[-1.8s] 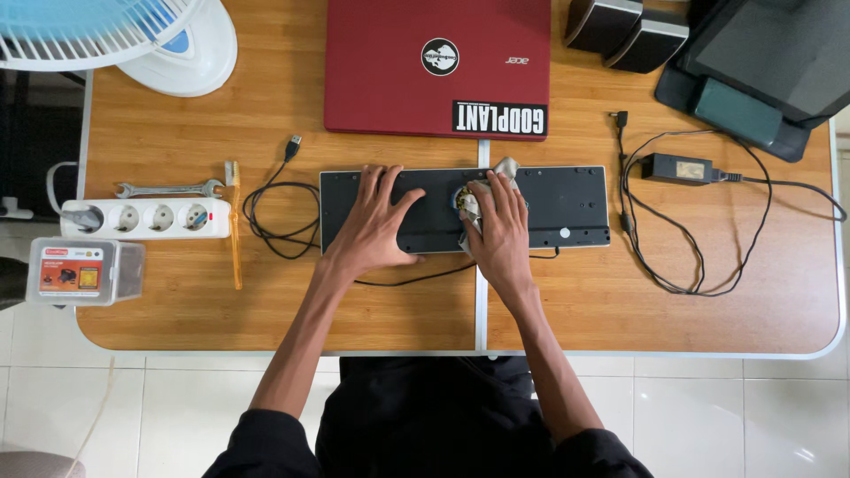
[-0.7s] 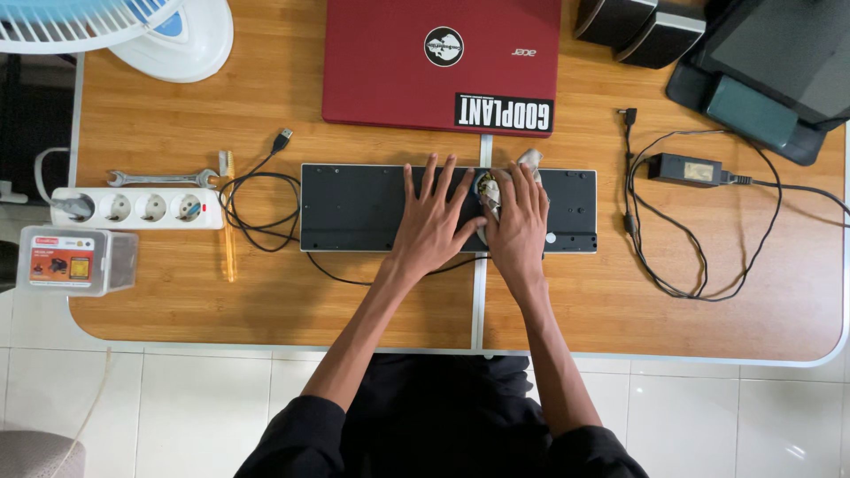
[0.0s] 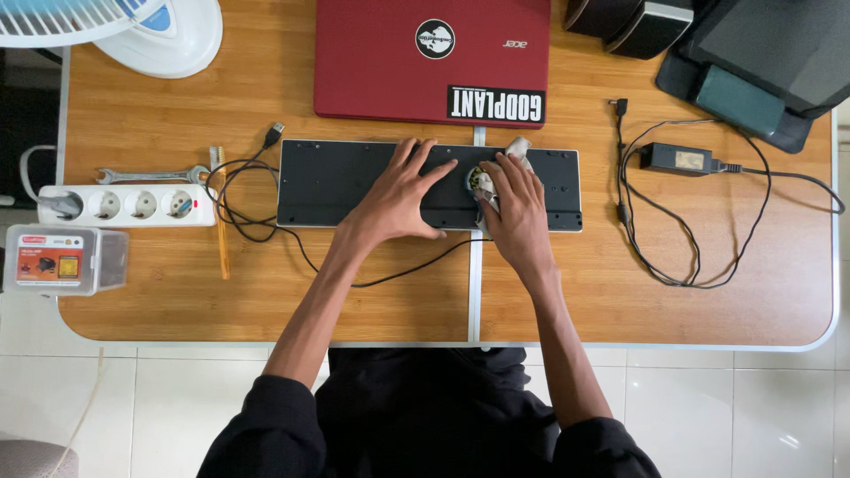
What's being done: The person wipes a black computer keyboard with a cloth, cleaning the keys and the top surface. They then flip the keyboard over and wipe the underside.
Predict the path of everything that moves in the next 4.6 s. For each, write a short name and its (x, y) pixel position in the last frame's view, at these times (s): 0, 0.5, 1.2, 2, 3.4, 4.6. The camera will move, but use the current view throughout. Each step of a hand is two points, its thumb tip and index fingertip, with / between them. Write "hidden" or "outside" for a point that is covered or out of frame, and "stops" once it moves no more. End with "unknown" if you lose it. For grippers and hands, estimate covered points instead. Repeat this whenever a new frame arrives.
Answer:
black computer keyboard: (430, 187) (428, 187) (433, 225) (432, 225) stops
crumpled grey patterned cloth: (498, 179) (494, 182) (511, 203) (542, 204) (550, 188) (546, 205)
left hand: (438, 241)/(453, 163) (439, 243)/(454, 166) (444, 277)/(456, 215) (467, 219)/(459, 182) (471, 204)/(465, 175) (472, 201)/(467, 169)
right hand: (481, 195)/(488, 162) (472, 199)/(479, 165) (490, 214)/(495, 179) (524, 204)/(539, 173) (532, 184)/(554, 161) (528, 212)/(544, 183)

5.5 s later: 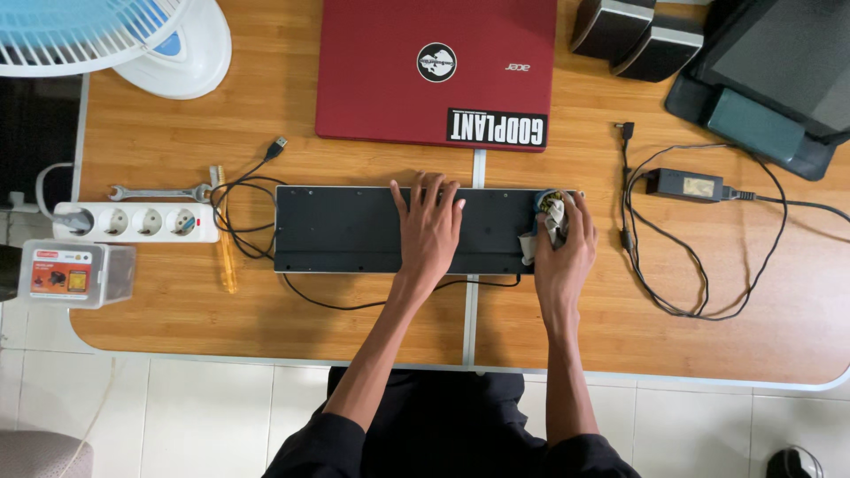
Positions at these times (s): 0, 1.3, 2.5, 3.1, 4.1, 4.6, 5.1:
crumpled grey patterned cloth: (554, 223) (538, 192) (542, 190) (542, 185) (519, 195) (505, 195) (531, 193)
left hand: (462, 201)/(454, 186) (472, 196)/(473, 170) (473, 198)/(474, 174) (474, 198)/(475, 172) (471, 200)/(470, 175) stops
right hand: (545, 219)/(567, 197) (528, 196)/(545, 164) (535, 196)/(550, 164) (535, 195)/(549, 161) (507, 201)/(518, 169) (487, 205)/(501, 175) (519, 209)/(517, 162)

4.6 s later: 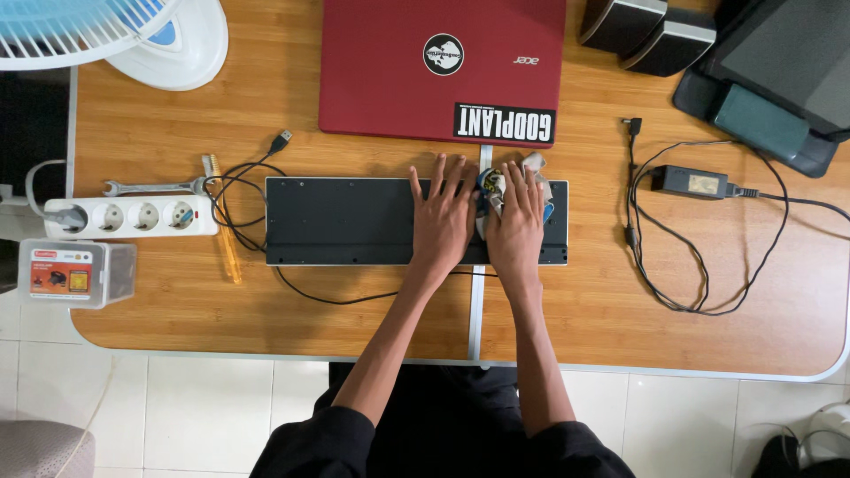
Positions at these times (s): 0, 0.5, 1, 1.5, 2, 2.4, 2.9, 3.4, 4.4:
crumpled grey patterned cloth: (513, 191) (540, 190) (536, 194) (527, 211) (528, 202) (528, 190) (526, 191) (525, 203) (543, 196)
right hand: (494, 202)/(509, 171) (527, 206)/(526, 157) (510, 189)/(510, 166) (504, 220)/(495, 191) (502, 208)/(496, 183) (504, 189)/(502, 164) (504, 191)/(501, 168) (503, 209)/(498, 183) (525, 196)/(521, 168)

